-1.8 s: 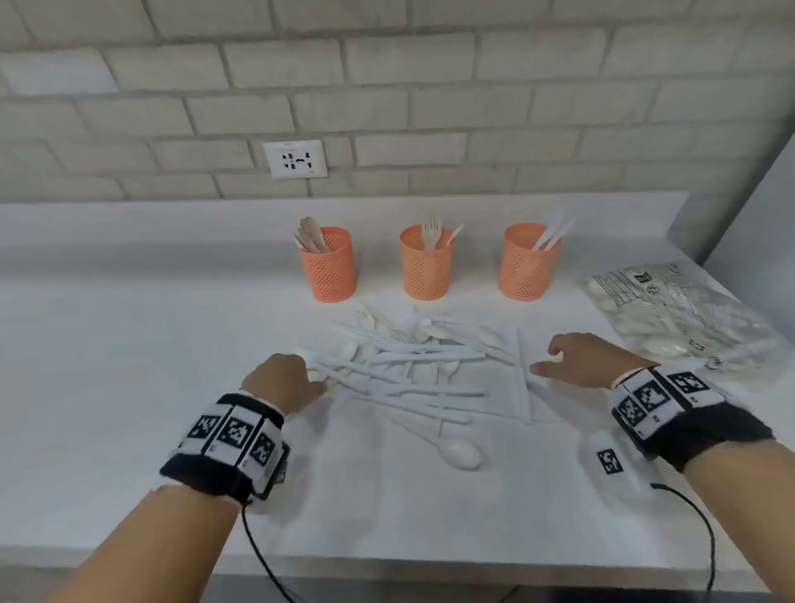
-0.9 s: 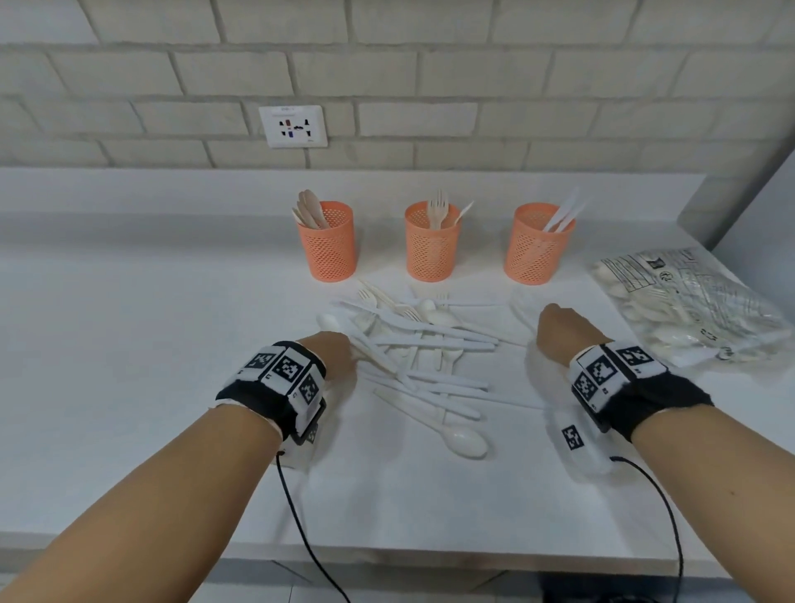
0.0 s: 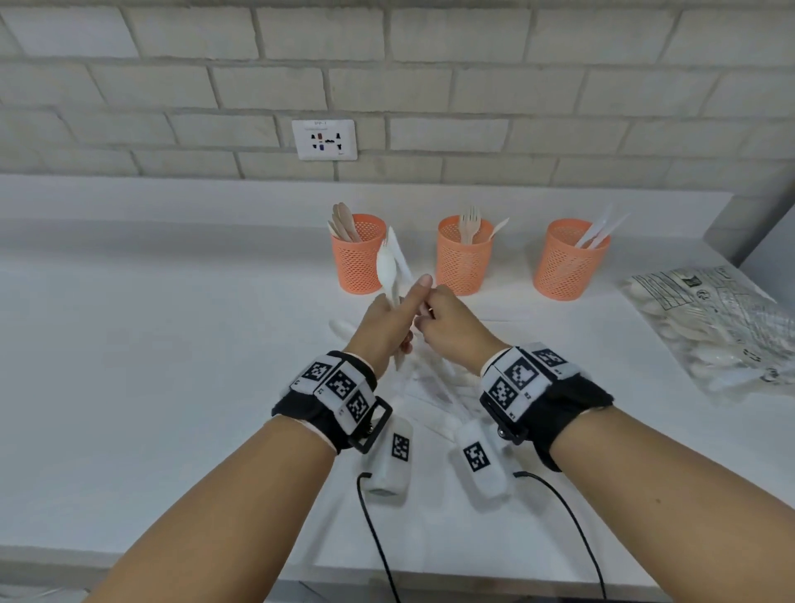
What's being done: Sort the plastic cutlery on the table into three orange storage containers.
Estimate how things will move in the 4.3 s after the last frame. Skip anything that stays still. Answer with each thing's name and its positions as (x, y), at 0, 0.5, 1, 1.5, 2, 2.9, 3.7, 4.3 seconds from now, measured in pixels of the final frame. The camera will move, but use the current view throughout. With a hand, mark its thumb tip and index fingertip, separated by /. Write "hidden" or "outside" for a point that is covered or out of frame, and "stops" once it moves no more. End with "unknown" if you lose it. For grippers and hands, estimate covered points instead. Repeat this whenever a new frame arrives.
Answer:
bunch of white plastic cutlery: (393, 283) (331, 294) (328, 282) (382, 253) (445, 224) (493, 212) (450, 223) (465, 196)
handful of white plastic knives and spoons: hidden (429, 376) (433, 343) (442, 257) (491, 238) (589, 217) hidden hidden
white plastic knife: hidden hidden hidden hidden hidden hidden (524, 182) (610, 205)
left hand: (428, 274)/(418, 311) (348, 279)/(349, 296) (354, 283)/(347, 300) (420, 256)/(418, 265) (477, 224)/(476, 238) (512, 214)/(527, 208) (466, 223)/(485, 235) (481, 190)/(505, 223)
right hand: (416, 316)/(407, 321) (452, 423)/(450, 361) (474, 351)/(465, 343) (441, 257)/(427, 276) (479, 249)/(466, 249) (582, 174)/(611, 150) (517, 182)/(510, 193) (486, 244)/(468, 242)

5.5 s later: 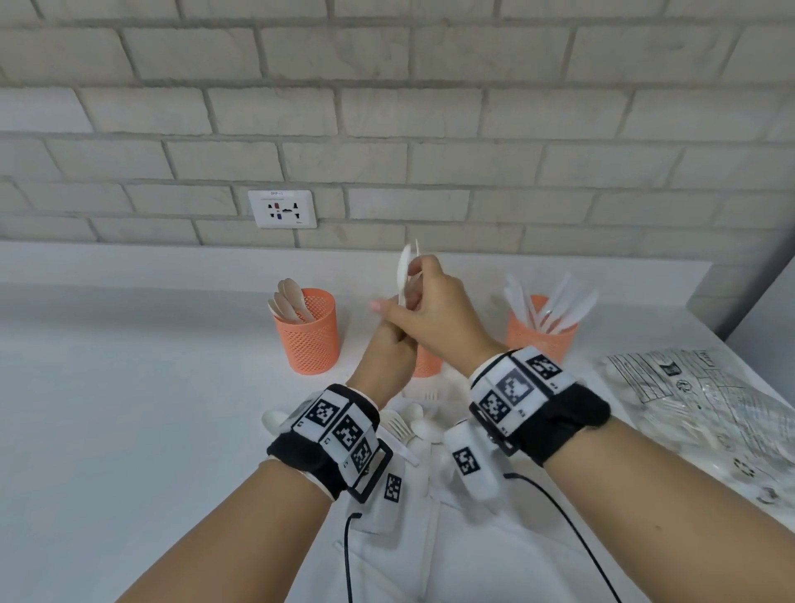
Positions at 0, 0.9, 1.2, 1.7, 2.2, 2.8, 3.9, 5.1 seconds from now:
bunch of white plastic cutlery: (406, 276) (356, 285) (347, 280) (314, 282) (352, 278) (319, 256) (283, 309) (283, 309)
bunch of white plastic cutlery: (416, 429) (416, 429) (416, 429) (416, 429) (416, 429) (416, 429) (363, 411) (332, 372)
white plastic fork: hidden hidden hidden (433, 236) (429, 268) (425, 301) (425, 301) hidden
left hand: (415, 319)/(436, 299) (374, 312)/(372, 301) (371, 304)/(371, 313) (343, 299)/(351, 309) (357, 308)/(359, 318) (314, 337)/(267, 295) (320, 435)/(301, 439) (337, 374)/(340, 400)
right hand: (374, 300)/(400, 274) (342, 293)/(338, 296) (342, 294)/(337, 303) (423, 234)/(414, 228) (318, 278)/(346, 255) (307, 242)/(323, 227) (362, 442)/(373, 424) (375, 475)/(371, 447)

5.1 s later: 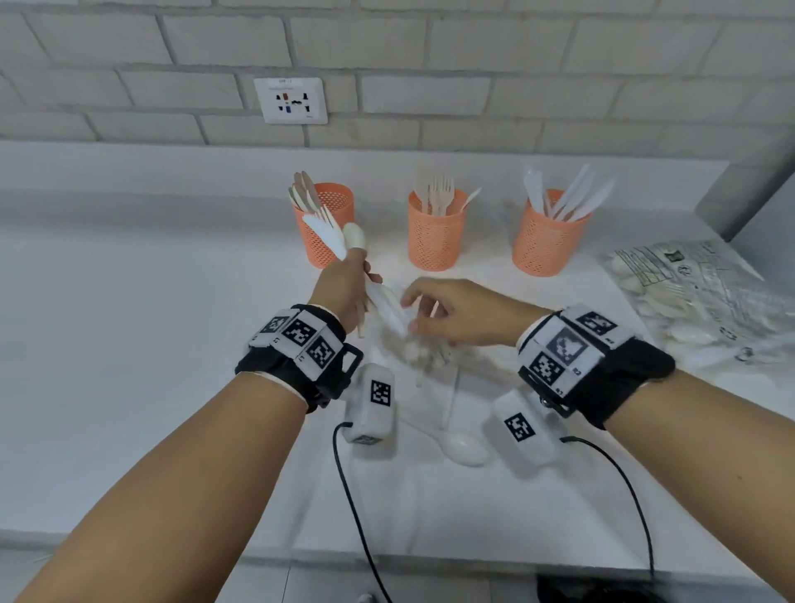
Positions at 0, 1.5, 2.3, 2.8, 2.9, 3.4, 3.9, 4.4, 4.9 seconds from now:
bunch of white plastic cutlery: (350, 264) (407, 282) (345, 279) (347, 276) (344, 275) (338, 272) (370, 229) (350, 224) (367, 229)
white plastic spoon: (453, 443) (447, 338) hidden hidden hidden hidden hidden hidden hidden
left hand: (363, 250)/(368, 270) (419, 286)/(420, 307) (368, 290)/(369, 307) (375, 285)/(374, 302) (373, 286)/(372, 303) (371, 284)/(369, 300) (409, 235)/(406, 242) (394, 226)/(395, 236) (409, 254)/(402, 244)
right hand: (403, 328)/(398, 311) (437, 377)/(461, 371) (464, 329)/(477, 300) (407, 342)/(413, 294) (415, 338)/(409, 327) (423, 331)/(424, 327) (384, 270)/(364, 269) (380, 238)/(363, 272) (443, 202)/(424, 219)

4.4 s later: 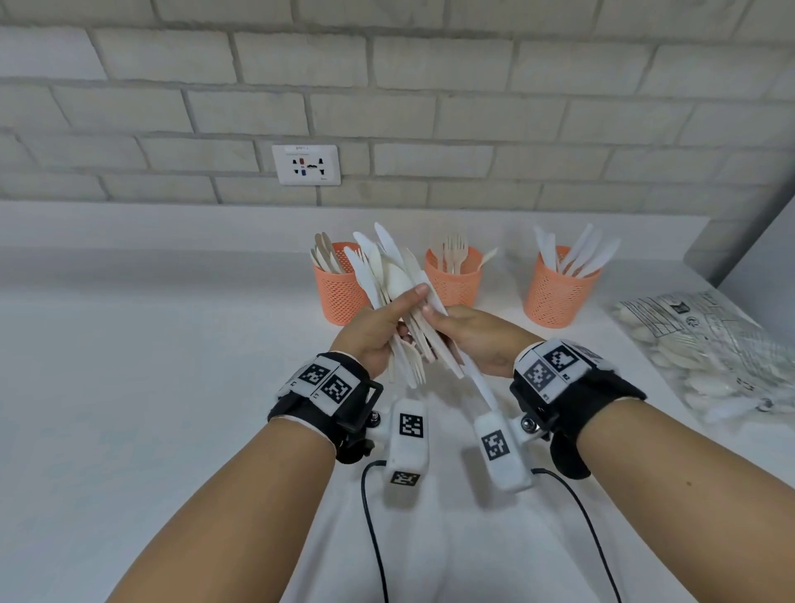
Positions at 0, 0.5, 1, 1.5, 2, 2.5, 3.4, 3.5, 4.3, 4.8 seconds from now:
bunch of white plastic cutlery: (397, 296) (408, 298) (463, 328) (466, 325) (484, 307) (500, 295) (458, 281) (462, 277) (472, 285) (483, 280)
pair of white plastic knives: hidden (496, 276) (524, 254) (586, 213) (585, 220) (589, 227) (598, 240) (598, 240) hidden hidden
pair of white plastic knives: hidden hidden hidden hidden hidden hidden (487, 236) (497, 227) (611, 201) (588, 224)
left hand: (428, 290)/(427, 299) (441, 316)/(430, 304) (490, 358)/(487, 347) (491, 349)/(486, 344) (511, 325)/(506, 320) (526, 317)/(522, 313) (480, 299)/(475, 287) (481, 298)/(472, 285) (483, 307)/(474, 300) (501, 284)/(509, 295)
right hand: (415, 303)/(395, 335) (472, 266)/(453, 281) (491, 247)/(474, 256) (591, 173)/(569, 196) (563, 209)/(567, 206) (504, 244)/(504, 248) (470, 267)/(484, 268) (478, 254)/(485, 257) (613, 182)/(609, 178) (574, 220)/(567, 216)

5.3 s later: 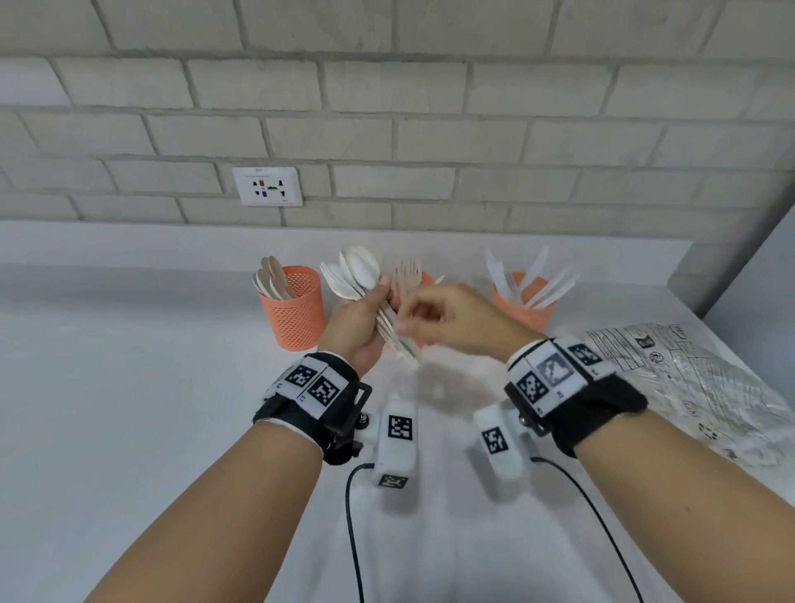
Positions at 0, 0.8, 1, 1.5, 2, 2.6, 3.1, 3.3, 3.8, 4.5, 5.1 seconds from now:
bunch of white plastic cutlery: (363, 292) (295, 297) (322, 291) (335, 282) (346, 287) (339, 319) (324, 324) (318, 318) (303, 287) (330, 203) (285, 271)
few white plastic forks: hidden (401, 294) (431, 285) (375, 281) (385, 256) (391, 279) (429, 213) (423, 216) hidden hidden (401, 278)
left hand: (390, 279)/(398, 285) (314, 282)/(314, 284) (343, 284)/(346, 296) (356, 302)/(337, 274) (358, 314)/(343, 280) (358, 326)/(370, 331) (339, 335)/(347, 344) (335, 320)/(350, 323) (320, 295)/(330, 300) (284, 281)/(243, 243) (307, 301)/(259, 256)
right hand: (397, 323)/(402, 320) (426, 289)/(417, 284) (433, 251)/(429, 250) (335, 308)/(351, 295) (369, 256)/(368, 256) (346, 258)/(357, 283) (430, 162)/(425, 176) (413, 182)/(415, 191) (320, 244)/(347, 214) (308, 197)/(332, 176) (285, 256)/(282, 253)

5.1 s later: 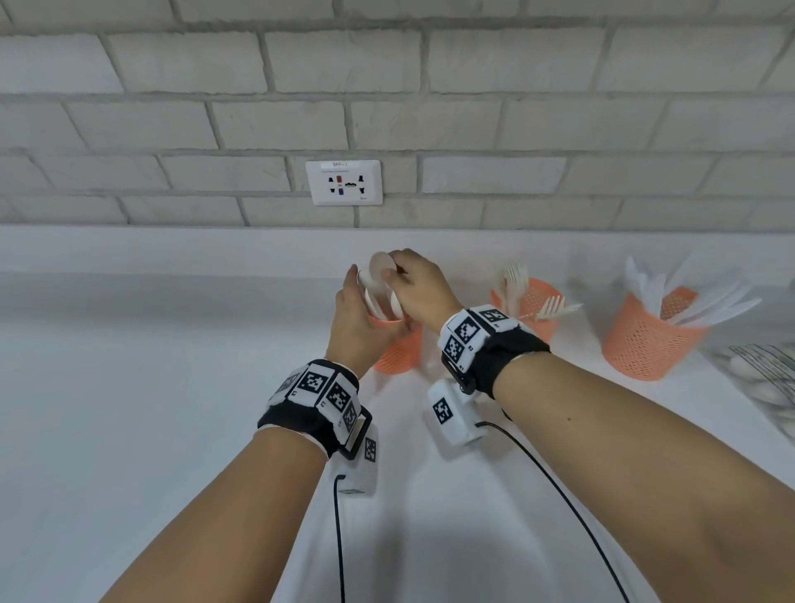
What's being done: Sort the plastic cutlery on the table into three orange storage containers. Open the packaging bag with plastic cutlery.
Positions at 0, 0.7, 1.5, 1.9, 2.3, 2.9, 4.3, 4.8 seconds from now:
clear printed bag of plastic cutlery: (760, 379) (760, 379) outside outside (709, 438) (595, 522) (622, 511) (659, 507)
left hand: (416, 320)/(352, 266) (431, 286)/(389, 232) outside outside (713, 357)/(727, 342) (557, 410)/(561, 410) (529, 398)/(587, 408) (611, 552)/(573, 523)
right hand: (387, 267)/(380, 262) (438, 253)/(420, 254) outside outside outside (604, 429)/(578, 398) (712, 443)/(684, 446) (726, 388)/(727, 401)

